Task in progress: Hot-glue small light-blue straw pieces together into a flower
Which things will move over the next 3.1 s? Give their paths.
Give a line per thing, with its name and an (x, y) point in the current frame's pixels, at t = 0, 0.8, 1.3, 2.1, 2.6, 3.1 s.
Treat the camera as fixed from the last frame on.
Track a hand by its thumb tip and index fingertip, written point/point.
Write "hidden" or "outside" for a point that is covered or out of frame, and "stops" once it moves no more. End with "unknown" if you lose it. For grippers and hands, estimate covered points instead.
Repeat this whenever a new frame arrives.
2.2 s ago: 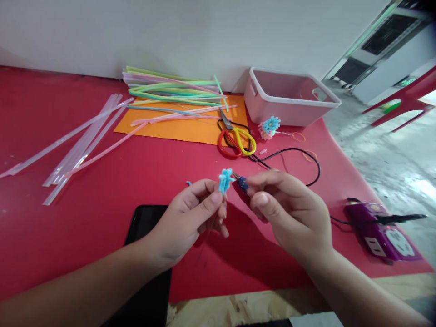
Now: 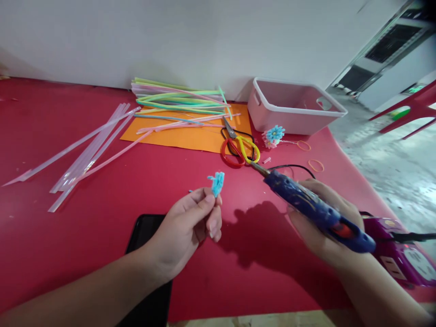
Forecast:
light-blue straw flower piece: (217, 183) (229, 192) (230, 193) (229, 192) (226, 191) (185, 160)
dark blue hot glue gun: (315, 208) (308, 237) (310, 239) (308, 241) (301, 236) (266, 203)
left hand: (222, 194)/(217, 206) (229, 202)/(224, 217) (231, 201)/(223, 219) (230, 202)/(222, 219) (229, 201)/(222, 219) (193, 169)/(188, 182)
right hand: (289, 208)/(287, 195) (295, 231)/(290, 226) (299, 232)/(294, 228) (295, 233)/(293, 231) (289, 233)/(286, 224) (298, 208)/(271, 195)

